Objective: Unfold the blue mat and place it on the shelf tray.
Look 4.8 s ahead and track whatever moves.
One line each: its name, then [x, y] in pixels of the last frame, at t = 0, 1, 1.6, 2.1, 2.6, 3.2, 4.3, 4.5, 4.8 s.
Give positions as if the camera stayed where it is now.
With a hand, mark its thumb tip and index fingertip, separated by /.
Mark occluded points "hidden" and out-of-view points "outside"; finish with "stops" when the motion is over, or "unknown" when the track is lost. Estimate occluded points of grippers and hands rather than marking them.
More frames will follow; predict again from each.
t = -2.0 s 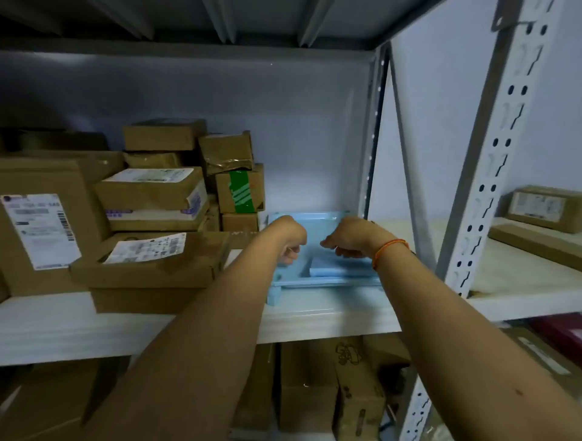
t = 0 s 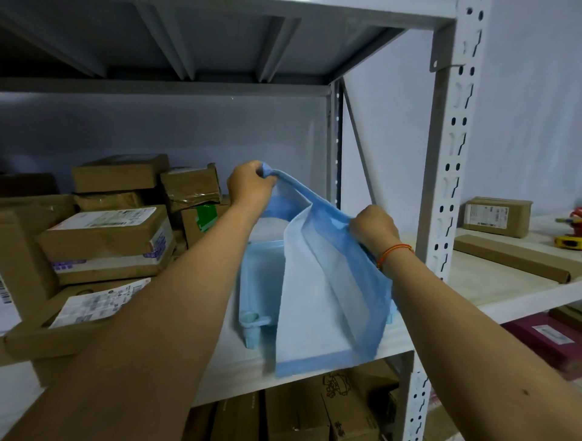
blue and white mat: [323, 277] [296, 304] [282, 246] [290, 260] [298, 284] [292, 283] [296, 276] [300, 278] [296, 281]
left hand: [272, 175]/[270, 177] [269, 258]/[253, 250] [273, 209]/[278, 192] [286, 212]/[290, 184] [269, 221]/[271, 215] [267, 219]/[279, 219] [286, 216]/[266, 193] [280, 232]/[269, 211] [272, 248]/[273, 249]
right hand: [356, 222]/[356, 226] [344, 242]/[345, 246] [351, 237]/[356, 245] [306, 294]/[329, 298] [342, 227]/[343, 230] [322, 223]/[325, 218] [336, 225]/[345, 228] [333, 225]/[356, 220] [315, 228]/[315, 229]

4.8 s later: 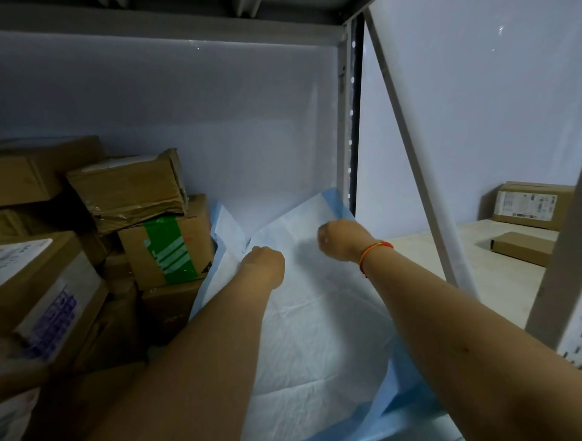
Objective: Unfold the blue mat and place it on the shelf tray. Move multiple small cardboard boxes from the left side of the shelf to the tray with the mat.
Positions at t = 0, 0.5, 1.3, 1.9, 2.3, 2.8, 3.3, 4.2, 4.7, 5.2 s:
blue and white mat: [305, 314] [304, 312] [325, 319] [329, 302] [328, 349] [351, 334] [338, 317] [342, 309] [367, 340] [367, 340]
left hand: [268, 267]/[269, 267] [300, 277]/[287, 265] [354, 295]/[339, 309] [382, 342]/[389, 353] [408, 397]/[409, 394] [412, 324]/[393, 364] [347, 369]/[306, 322] [315, 342]/[269, 328] [193, 321]/[185, 306] outside
right hand: [328, 238]/[326, 237] [333, 279]/[342, 277] [361, 282]/[367, 279] [441, 313]/[429, 303] [458, 286]/[412, 235] [464, 306]/[455, 301] [356, 361]/[361, 324] [367, 334]/[380, 319] [242, 313]/[287, 336] [88, 390]/[112, 431]

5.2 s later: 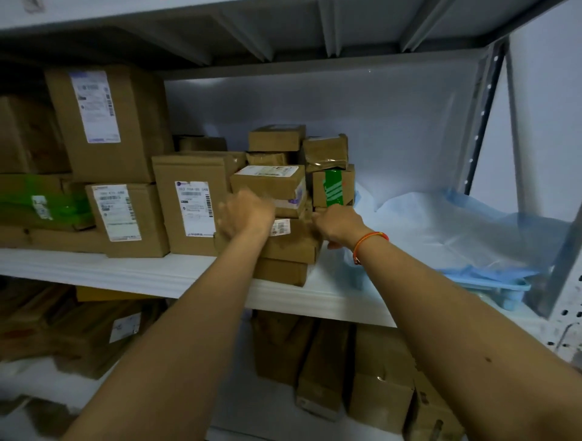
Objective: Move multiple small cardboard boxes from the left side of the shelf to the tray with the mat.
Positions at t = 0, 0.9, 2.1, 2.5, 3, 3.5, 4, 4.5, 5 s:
flat labeled box with shield logo: [282, 238] [270, 238] [418, 200] [399, 207] [381, 214] [382, 221] stops
left hand: [262, 196]/[253, 200] [228, 230]/[216, 222] [350, 189]/[344, 190] unknown
right hand: [314, 215]/[318, 231] [313, 223]/[310, 233] [427, 208]/[451, 208] unknown

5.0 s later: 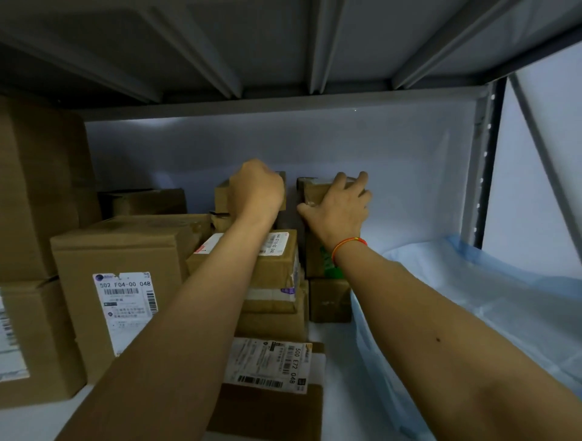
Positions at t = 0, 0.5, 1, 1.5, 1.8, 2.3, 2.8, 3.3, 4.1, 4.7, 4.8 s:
crumpled box with clear tape: [318, 193] [391, 187] [438, 214] [453, 225] [439, 234] [442, 246] [489, 240] [446, 260] [462, 279] stops
box with green tape: [323, 261] [323, 261] [323, 261] [323, 261] [323, 261] [323, 261] [323, 261] [323, 261] [323, 261] [327, 237] [327, 236]
left hand: [259, 169]/[270, 175] [361, 190]/[348, 177] [409, 181]/[396, 186] [407, 202]/[418, 212] [380, 212]/[383, 224] [389, 222]/[390, 243] [395, 244]/[392, 255] [404, 257]/[408, 270] [370, 227]/[377, 235] [284, 188]/[297, 193] [285, 189]/[295, 194]
right hand: [300, 202]/[341, 175] [392, 191]/[440, 176] [498, 196]/[477, 212] [505, 216]/[463, 256] [501, 216]/[486, 226] [460, 294]/[495, 216] [469, 255]/[523, 226] [426, 277]/[467, 255] [378, 227]/[393, 224] [297, 239]/[346, 226] [299, 239]/[348, 224]

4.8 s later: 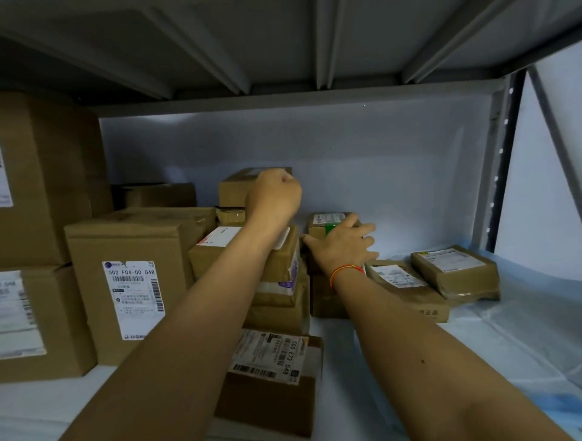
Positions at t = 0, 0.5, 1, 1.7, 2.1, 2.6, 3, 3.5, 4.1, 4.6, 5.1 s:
box with green tape: [329, 232] [360, 215] [437, 210] [494, 233] [488, 234] [528, 290] [517, 306] [510, 317] [523, 326] stops
flat labeled box with white tape: [270, 377] [270, 377] [270, 377] [270, 377] [270, 377] [270, 377] [270, 377] [270, 377] [270, 377] [261, 415] [234, 430]
left hand: [286, 184]/[297, 189] [317, 179]/[327, 190] [363, 185]/[337, 175] [401, 179]/[438, 201] [412, 196]/[419, 230] [464, 267]/[462, 275] [440, 266]/[429, 273] [435, 273]/[423, 278] [374, 269]/[368, 263] [199, 299]/[216, 298] [164, 318]/[179, 315]
right hand: [303, 235]/[352, 221] [347, 214]/[391, 206] [496, 197]/[469, 207] [519, 230]/[462, 240] [546, 222]/[516, 224] [511, 278]/[575, 257] [480, 316]/[547, 285] [477, 318]/[545, 301] [402, 324]/[412, 310] outside/[273, 344] outside/[289, 343]

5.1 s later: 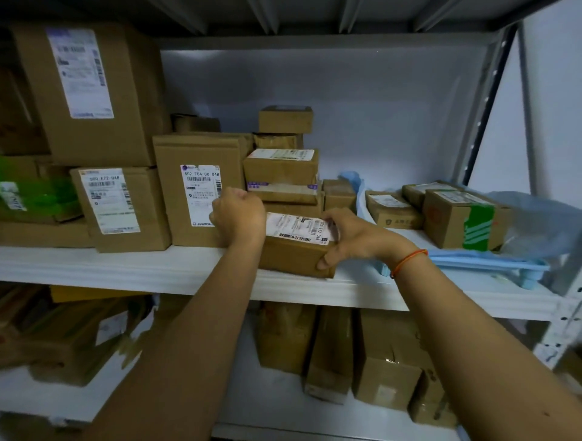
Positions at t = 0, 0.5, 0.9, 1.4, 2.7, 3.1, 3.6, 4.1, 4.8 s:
flat labeled box with white tape: [296, 242] [334, 200] [394, 170] [404, 157] [409, 183] [409, 183] [409, 183] [409, 183] hidden
plain oblong cardboard box: [338, 195] [338, 195] [338, 195] hidden [338, 197] [340, 200] [357, 164] [386, 144] [421, 146]
left hand: [240, 195]/[248, 195] [261, 182]/[266, 174] [319, 156]/[324, 148] [360, 168]/[355, 160] [325, 170]/[338, 160] [327, 172]/[340, 164] [335, 174]/[348, 170] [376, 151]/[366, 151] [419, 196]/[372, 143]
right hand: [319, 267]/[317, 221] [374, 235]/[367, 172] [419, 175]/[435, 152] [391, 155]/[419, 150] [327, 187]/[334, 193] [331, 188]/[342, 192] [364, 145]/[388, 154] [427, 143]/[417, 164] [406, 184]/[433, 159]

